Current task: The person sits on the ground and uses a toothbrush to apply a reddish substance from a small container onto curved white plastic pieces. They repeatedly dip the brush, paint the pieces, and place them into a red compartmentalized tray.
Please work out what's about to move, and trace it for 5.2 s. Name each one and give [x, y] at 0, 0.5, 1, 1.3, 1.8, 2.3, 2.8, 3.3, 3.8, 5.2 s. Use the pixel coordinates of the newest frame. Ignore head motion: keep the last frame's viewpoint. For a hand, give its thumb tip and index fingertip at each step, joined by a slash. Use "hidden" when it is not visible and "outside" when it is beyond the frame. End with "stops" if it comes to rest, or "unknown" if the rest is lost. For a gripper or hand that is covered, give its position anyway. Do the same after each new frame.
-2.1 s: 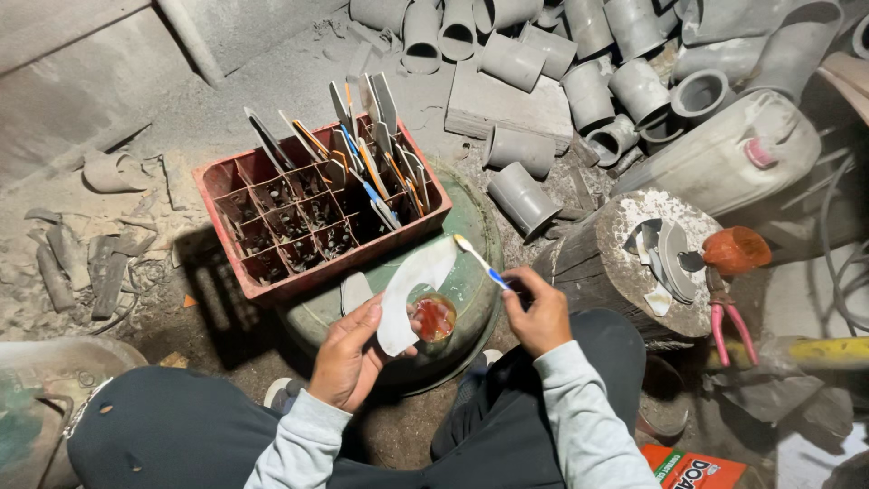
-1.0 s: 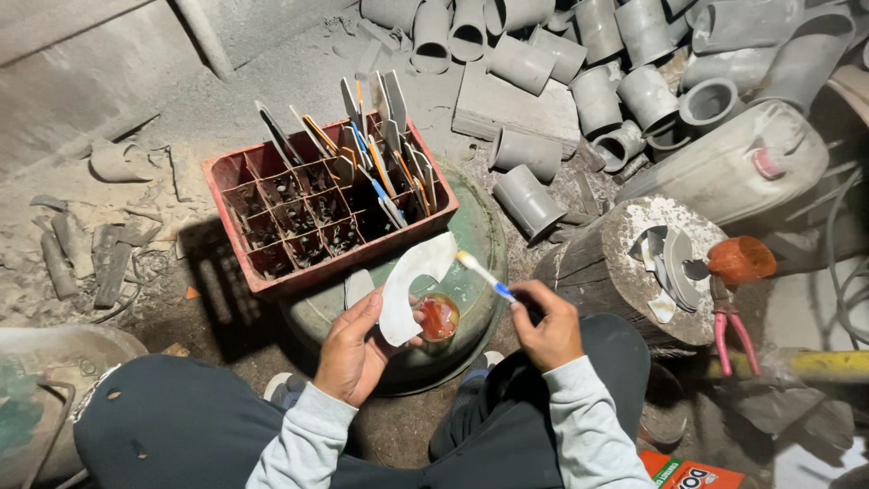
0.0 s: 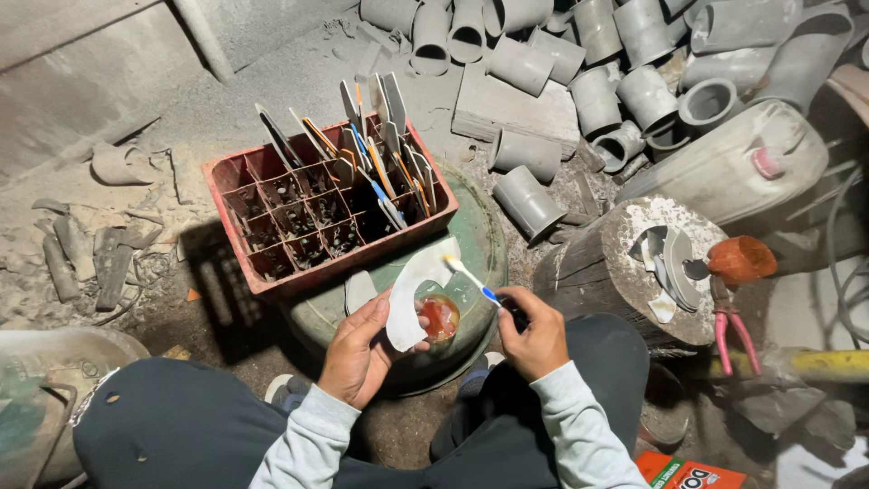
blue and white toothbrush: [477, 283] [458, 295] [503, 270] [451, 292] [469, 283] [497, 287] [489, 253] [452, 305] [471, 328] [481, 280]
curved white plastic piece: [409, 283] [403, 276] [420, 284] [411, 288] [424, 294] [409, 290] [441, 320] [398, 284] [401, 291] [416, 311]
left hand: [382, 303]/[405, 284] [372, 298]/[401, 280] [389, 305]/[414, 286] [383, 303]/[409, 286] [397, 311]/[421, 292] [425, 331]/[434, 296] [395, 336]/[426, 278] [367, 321]/[372, 282] [370, 323]/[376, 269] [385, 335]/[385, 286]
right hand: [497, 311]/[493, 294] [495, 318]/[491, 300] [524, 293]/[522, 280] [479, 321]/[474, 303] [494, 313]/[488, 295] [471, 323]/[471, 332] [488, 293]/[494, 301] [484, 324]/[473, 300] [492, 341]/[496, 328] [516, 298]/[504, 281]

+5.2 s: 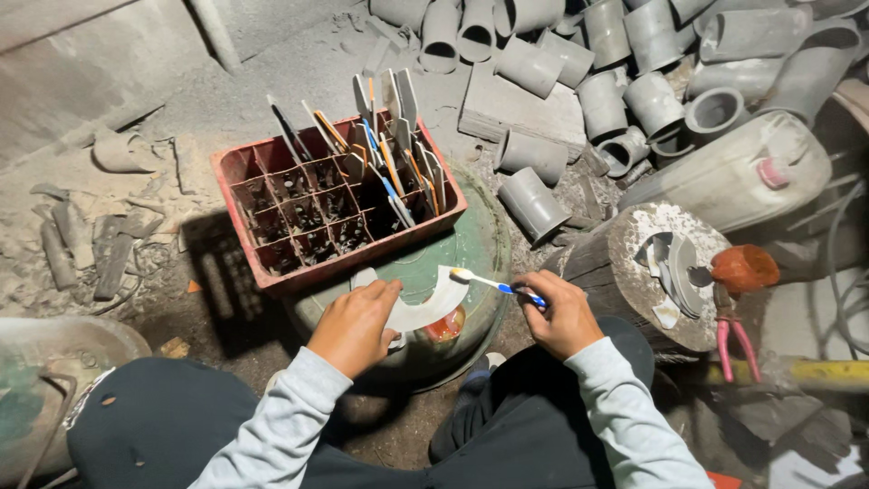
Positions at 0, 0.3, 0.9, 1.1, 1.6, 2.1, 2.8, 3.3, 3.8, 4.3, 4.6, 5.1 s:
blue and white toothbrush: [492, 283] [481, 309] [493, 283] [510, 291] [471, 301] [481, 310] [487, 290] [484, 308] [496, 286] [481, 310] [464, 324] [471, 325]
curved white plastic piece: [426, 311] [428, 309] [437, 312] [433, 305] [408, 264] [410, 284] [424, 301] [430, 306] [442, 316] [446, 324] [443, 308] [439, 303]
left hand: [393, 334]/[396, 285] [392, 333]/[397, 284] [396, 331]/[403, 283] [395, 328]/[398, 281] [381, 303]/[367, 254] [383, 317]/[372, 269] [391, 330]/[389, 279] [396, 331]/[397, 282] [402, 341]/[407, 290] [406, 339]/[413, 291] [405, 337]/[407, 288] [408, 337]/[403, 287]
right hand: [526, 301]/[515, 284] [523, 321]/[507, 299] [521, 303]/[513, 288] [540, 308]/[532, 291] [500, 320]/[493, 295] [504, 321]/[503, 306] [520, 310]/[513, 298] [519, 318]/[508, 303] [529, 304]/[519, 288] [523, 322]/[510, 302] [501, 344]/[489, 327] [502, 344]/[492, 326]

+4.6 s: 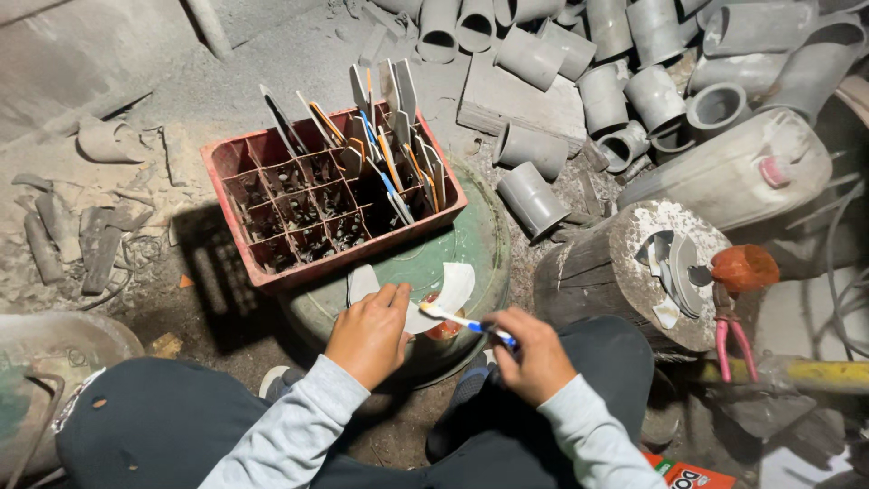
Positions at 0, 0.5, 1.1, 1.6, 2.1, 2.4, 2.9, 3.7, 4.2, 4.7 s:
blue and white toothbrush: [462, 321] [469, 323] [523, 280] [521, 242] [512, 252] [501, 256] [497, 261] [490, 266] [489, 260] [522, 237]
curved white plastic piece: [440, 304] [436, 299] [453, 317] [396, 244] [298, 119] [308, 127] hidden hidden hidden [279, 117]
left hand: [401, 334]/[404, 284] [404, 334]/[399, 283] [410, 342]/[413, 287] [349, 275]/[354, 219] [269, 104]/[272, 99] [289, 109]/[304, 90] [298, 117]/[310, 86] [295, 128]/[295, 100] [310, 126]/[309, 57] [343, 169]/[339, 170]
right hand: [499, 342]/[487, 325] [501, 342]/[490, 324] [555, 297]/[547, 283] [545, 265]/[540, 252] [535, 275]/[530, 260] [527, 277]/[523, 263] [523, 280]/[520, 264] [518, 282]/[517, 269] [519, 279]/[515, 264] [542, 264]/[532, 253]

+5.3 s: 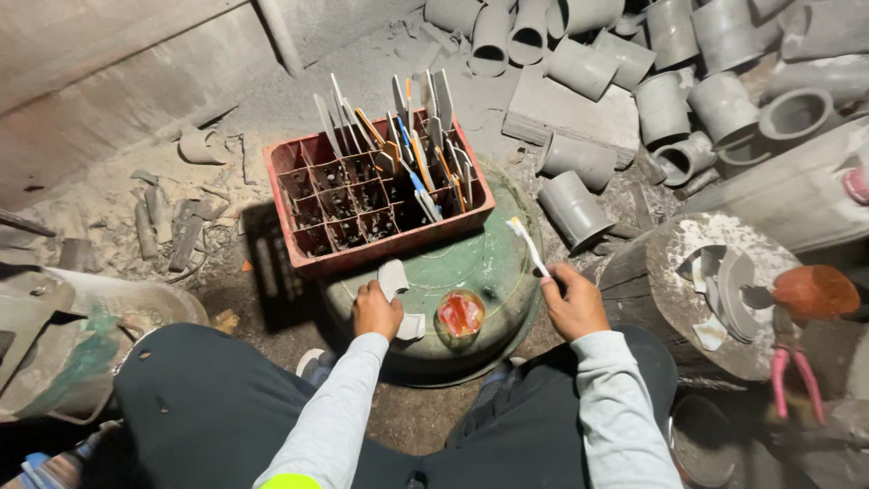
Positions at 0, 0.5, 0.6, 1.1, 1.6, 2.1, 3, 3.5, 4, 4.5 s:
blue and white toothbrush: [532, 250] [477, 307] [476, 306] [477, 309] [498, 326] [501, 350] [510, 278] [507, 287] [548, 260] [496, 308]
curved white plastic piece: [391, 281] [391, 298] [397, 301] [399, 291] [401, 277] [414, 278] [437, 321] [448, 323] [450, 322] [440, 312]
left hand: [396, 299]/[379, 289] [389, 304]/[390, 303] [396, 306]/[400, 302] [396, 299]/[401, 292] [391, 284]/[400, 281] [378, 279]/[410, 277] [399, 306]/[431, 310] [409, 313]/[440, 314] [405, 314]/[442, 313] [400, 301]/[435, 303]
right hand: [545, 279]/[547, 271] [511, 331]/[504, 302] [509, 324]/[499, 301] [504, 324]/[497, 303] [519, 344]/[527, 327] [527, 359]/[529, 349] [534, 304]/[531, 290] [533, 308]/[530, 293] [568, 284]/[570, 273] [523, 328]/[518, 315]

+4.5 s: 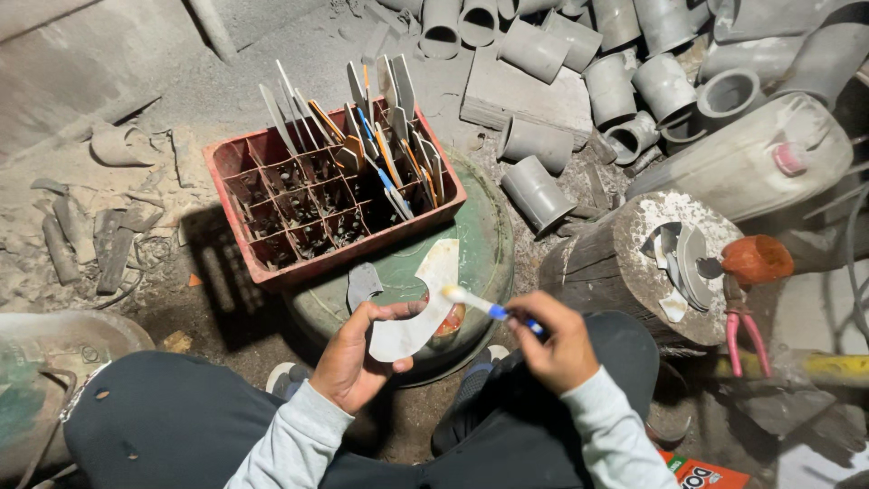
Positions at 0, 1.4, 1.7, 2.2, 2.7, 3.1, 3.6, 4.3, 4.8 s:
blue and white toothbrush: [485, 306] [535, 253] [486, 310] [490, 304] [503, 296] [492, 319] [498, 295] [475, 303] [523, 256]
curved white plastic piece: [428, 315] [443, 322] [438, 325] [447, 345] [452, 338] [442, 333] [437, 321] [404, 318] [432, 340]
left hand: [386, 309]/[422, 306] [397, 319]/[429, 319] [394, 317]/[426, 319] [409, 326]/[434, 338] [406, 324]/[434, 333] [400, 323]/[429, 326] [391, 323]/[424, 319] [431, 354]/[436, 303] [398, 333]/[450, 342]
right hand: [513, 324]/[508, 311] [553, 275]/[555, 262] [525, 322]/[513, 305] [539, 312]/[522, 294] [546, 315]/[533, 299] [538, 324]/[523, 305] [527, 310]/[522, 297] [459, 346]/[449, 352] [511, 304]/[505, 301]

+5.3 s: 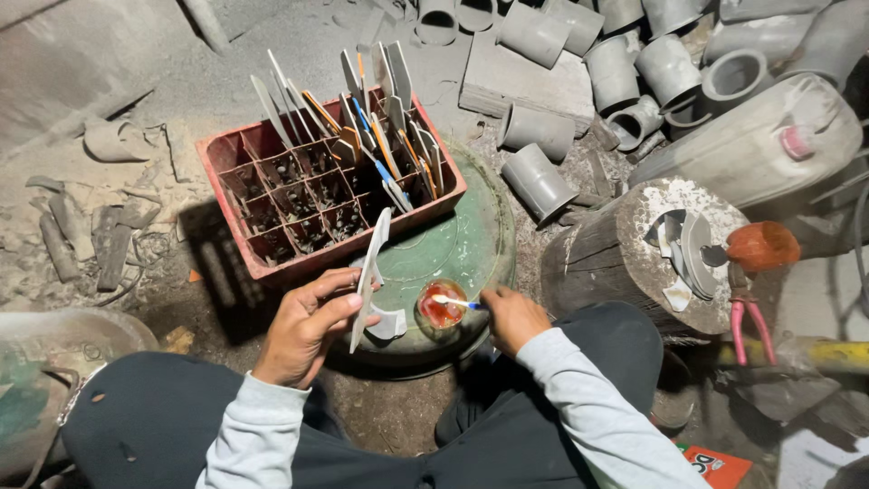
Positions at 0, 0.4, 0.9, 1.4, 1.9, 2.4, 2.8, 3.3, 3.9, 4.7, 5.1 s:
blue and white toothbrush: [459, 302] [460, 301] [476, 323] [472, 345] [468, 273] [439, 288] [478, 261] [475, 267] [455, 273] [485, 262] [477, 257]
curved white plastic piece: [369, 278] [383, 289] [386, 288] [385, 291] [411, 295] [418, 296] [413, 289] [405, 287] [423, 299] [388, 283] [282, 206]
left hand: [355, 299]/[368, 276] [371, 306]/[382, 287] [373, 305]/[384, 285] [369, 301]/[390, 284] [385, 303]/[418, 294] [392, 311]/[424, 299] [390, 307]/[423, 293] [382, 303]/[416, 292] [403, 316]/[431, 300] [361, 304]/[397, 288] [261, 220]/[281, 213]
right hand: [499, 326]/[485, 296] [485, 318]/[485, 304] [508, 345]/[508, 326] [503, 341]/[498, 327] [485, 299]/[483, 289] [471, 313]/[469, 301] [497, 296]/[497, 285] [494, 296]/[495, 287] [483, 298]/[483, 290] [505, 285]/[507, 279] [499, 282]/[500, 275]

